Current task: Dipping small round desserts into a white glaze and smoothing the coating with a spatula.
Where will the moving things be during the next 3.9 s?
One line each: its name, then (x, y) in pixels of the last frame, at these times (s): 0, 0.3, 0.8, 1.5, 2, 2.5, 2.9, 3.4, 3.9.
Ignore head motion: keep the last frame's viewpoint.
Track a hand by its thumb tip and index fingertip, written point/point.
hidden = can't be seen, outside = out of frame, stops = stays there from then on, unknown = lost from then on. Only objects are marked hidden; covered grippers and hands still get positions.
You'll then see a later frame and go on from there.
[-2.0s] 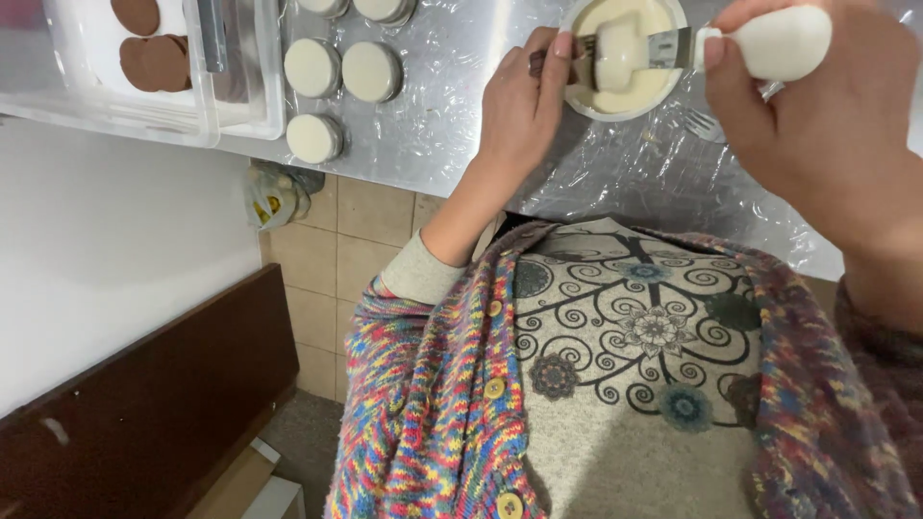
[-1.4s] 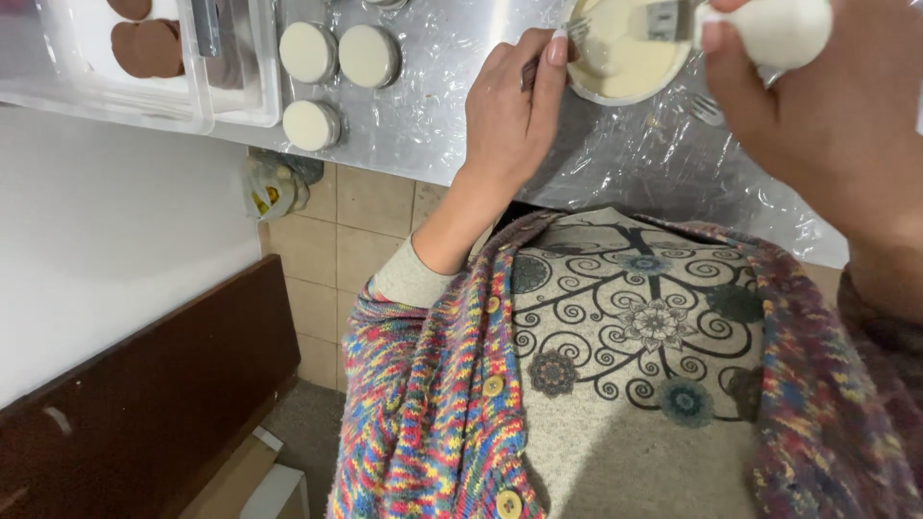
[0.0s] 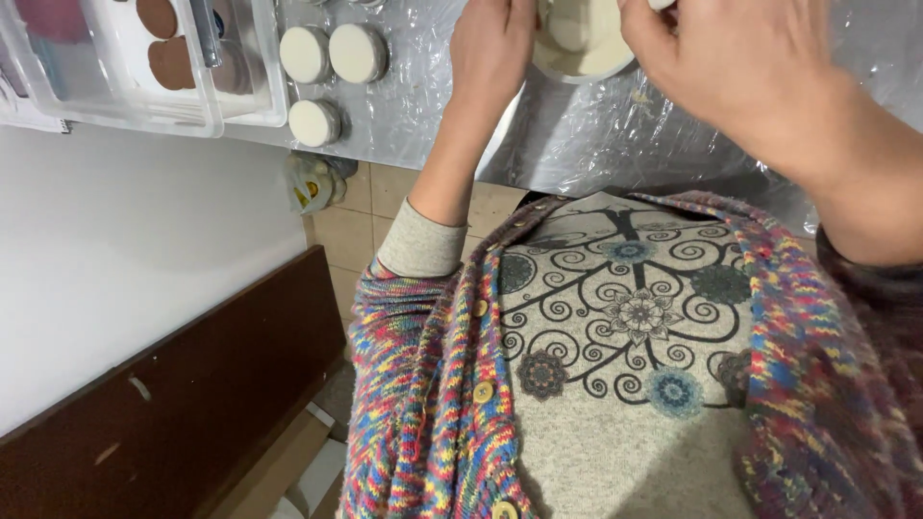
small round sandwich cookie: (573, 22) (588, 20) (596, 15) (597, 2) (589, 10) (567, 14) (575, 1) outside (539, 2)
all-metal fork: (542, 12) (531, 13) (505, 24) (498, 39) (488, 51) (470, 59) (474, 48) (466, 35) (478, 39)
white-handled offset spatula: (658, 3) outside outside outside outside outside (772, 10) (699, 129) (764, 131)
left hand: outside/(525, 19) outside/(523, 15) outside/(515, 25) (443, 32)/(481, 50) (430, 52)/(464, 63) (408, 62)/(443, 71) (404, 51)/(440, 63) (394, 36)/(426, 47) (409, 36)/(443, 50)
right hand: outside/(678, 17) (665, 1)/(681, 11) (682, 1)/(698, 16) outside outside outside (825, 45)/(838, 21) (742, 200)/(718, 180) (760, 207)/(764, 186)

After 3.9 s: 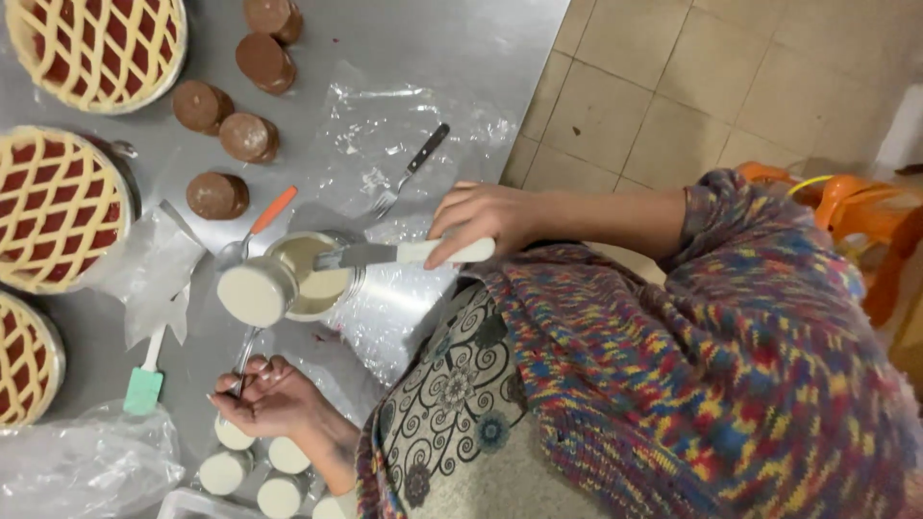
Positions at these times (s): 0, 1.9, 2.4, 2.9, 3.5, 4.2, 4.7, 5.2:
small round sandwich cookie: (255, 293) (222, 317) (224, 318) (225, 317) (227, 320) (233, 326) (236, 326) (235, 316)
all-metal fork: (247, 350) (211, 390) (210, 388) (209, 388) (211, 390) (212, 396) (220, 397) (226, 393)
white-handled offset spatula: (401, 252) hidden (376, 203) (357, 246) (367, 234) (355, 223) (344, 226) (333, 229)
left hand: (207, 404)/(233, 386) (189, 431)/(212, 409) (187, 430)/(212, 407) (187, 429)/(211, 406) (189, 432)/(212, 410) (189, 437)/(211, 414) (196, 440)/(218, 416) (199, 441)/(221, 418)

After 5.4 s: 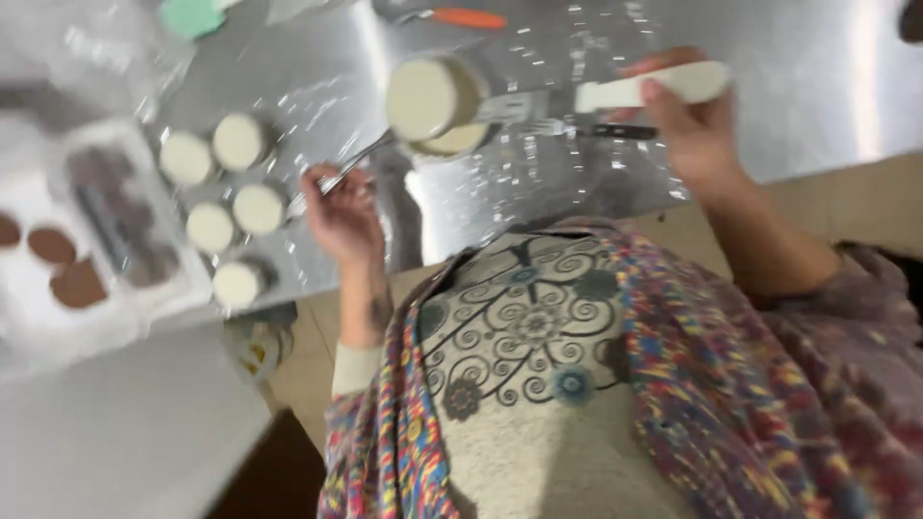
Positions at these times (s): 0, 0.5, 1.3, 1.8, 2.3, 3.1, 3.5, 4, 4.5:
small round sandwich cookie: (427, 99) (407, 123) (439, 102) (435, 99) (424, 116) (400, 134) (393, 137) (384, 144) (410, 96)
all-metal fork: (356, 159) (358, 174) (366, 159) (371, 162) (374, 180) (353, 204) (347, 209) (336, 215) (354, 160)
white-handled offset spatula: (581, 98) (594, 96) (574, 142) (537, 160) (533, 163) (517, 143) (519, 126) (545, 108) (523, 140)
left hand: (299, 187)/(327, 181) (302, 198)/(331, 196) (320, 178)/(352, 177) (327, 187)/(356, 179) (323, 211)/(352, 204) (303, 239)/(333, 234) (297, 241)/(326, 235) (290, 245)/(318, 238) (297, 196)/(320, 186)
right hand: (647, 86)/(638, 79) (656, 87)/(642, 76) (642, 163)/(643, 147) (581, 191)/(584, 177) (574, 198)/(576, 183) (563, 168)/(563, 149) (565, 117)/(563, 110) (615, 104)/(604, 98) (568, 164)/(557, 146)

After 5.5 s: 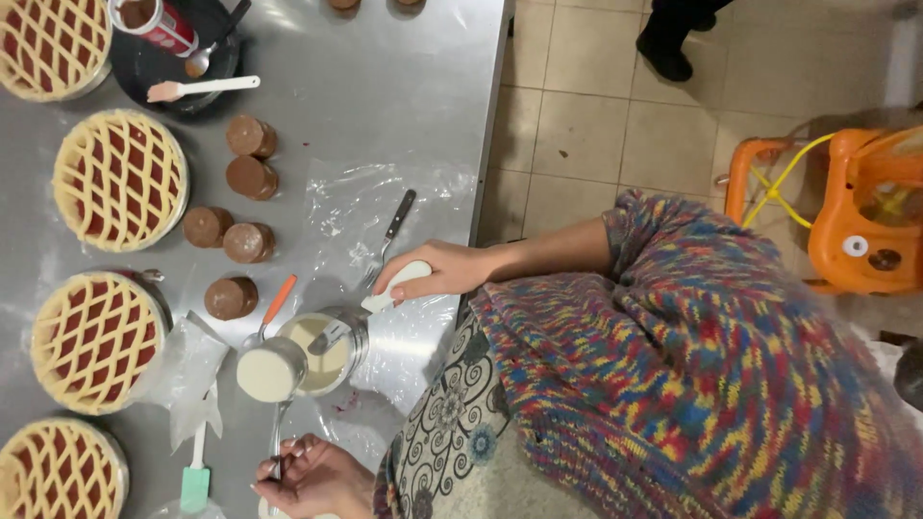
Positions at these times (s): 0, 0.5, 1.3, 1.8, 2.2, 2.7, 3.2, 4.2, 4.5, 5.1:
small round sandwich cookie: (270, 372) (260, 384) (266, 384) (259, 395) (256, 346) (261, 376) (262, 377) (270, 392) (264, 389) (266, 368)
all-metal fork: (277, 430) (267, 445) (280, 441) (276, 456) (268, 414) (284, 441) (286, 440) (293, 462) (287, 458) (282, 440)
white-handled offset spatula: (368, 304) (363, 309) (365, 309) (354, 319) (349, 304) (361, 346) (343, 341) (318, 323) (318, 282) (358, 198)
left hand: (253, 495)/(269, 472) (256, 497)/(261, 481) (258, 502)/(273, 481) (258, 518)/(267, 499) (252, 481)/(262, 457) (277, 491)/(289, 470) (281, 493)/(291, 473) (285, 516)/(298, 494) (278, 512)/(291, 489) (269, 489)/(285, 467)
right hand: (396, 298)/(378, 296) (395, 301)/(376, 297) (396, 301)/(377, 298) (389, 304)/(368, 302) (392, 290)/(376, 283) (410, 333)/(389, 336) (397, 334)/(378, 340) (345, 301)/(335, 287) (328, 245)/(325, 243) (381, 171)/(375, 162)

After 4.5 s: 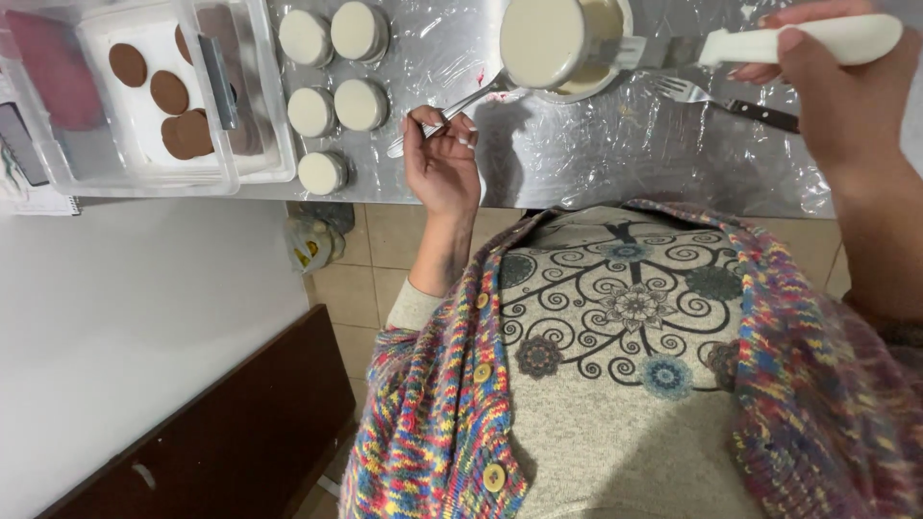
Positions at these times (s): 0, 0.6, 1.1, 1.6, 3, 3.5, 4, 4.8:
small round sandwich cookie: (542, 40) (588, 31) (595, 6) (586, 2) outside outside (579, 8) (567, 11)
all-metal fork: (463, 105) (489, 90) (492, 70) (495, 69) (492, 65) (485, 66) (489, 68) (458, 70)
white-handled offset spatula: (710, 49) (842, 53) (806, 122) (681, 101) (691, 108) (713, 91) (772, 66) (690, 113)
left hand: (402, 121)/(432, 125) (427, 100)/(459, 108) (442, 89)/(475, 90) (452, 92)/(484, 86) (451, 95)/(479, 85) (438, 99)/(468, 91) (434, 97)/(465, 92) (406, 83)/(442, 84)
right hand: (795, 42)/(787, 36) outside/(914, 55) (893, 166)/(890, 143) (758, 131)/(757, 124) (753, 150)/(770, 131) (782, 123)/(802, 101) (865, 84)/(877, 57) (794, 185)/(716, 157)

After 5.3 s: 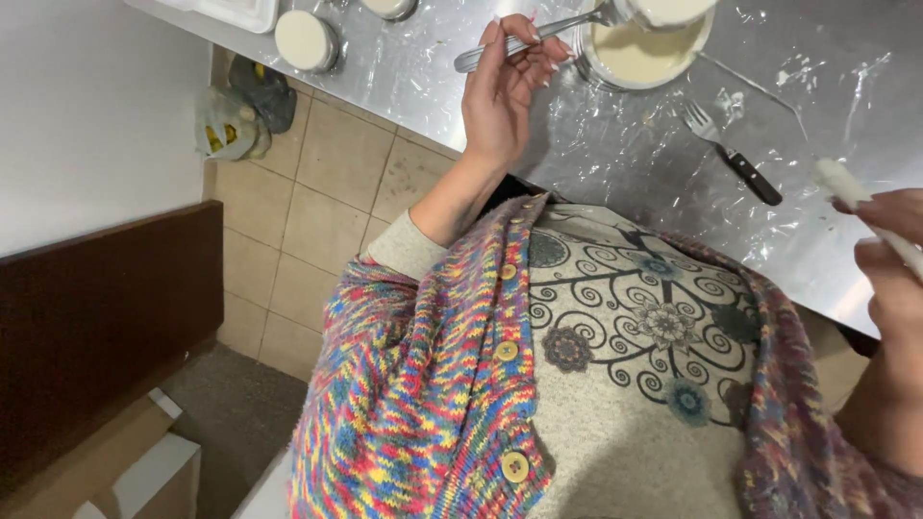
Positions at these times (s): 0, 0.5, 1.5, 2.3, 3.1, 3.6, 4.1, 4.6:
small round sandwich cookie: (668, 10) (636, 9) (528, 13) (519, 4) outside stops
all-metal fork: (545, 32) (539, 36) (470, 69) (473, 69) (486, 94) (440, 135) (517, 58) (512, 60)
white-handled offset spatula: (822, 166) (768, 121) (654, 137) (632, 103) (648, 93) (618, 109) (819, 77) (726, 113)
left hand: (489, 36)/(526, 44) (490, 41)/(527, 44) (428, 83)/(460, 82) (440, 81)/(465, 77) (444, 106)/(467, 106) (401, 138)/(424, 137) (446, 71)/(475, 74) (446, 72)/(475, 72)
right hand: (862, 245)/(861, 223) (859, 166)/(848, 144) (711, 175)/(708, 159) (687, 128)/(678, 108) (699, 118)/(692, 100) (676, 132)/(660, 117) (876, 137)/(839, 111) (775, 146)/(747, 128)

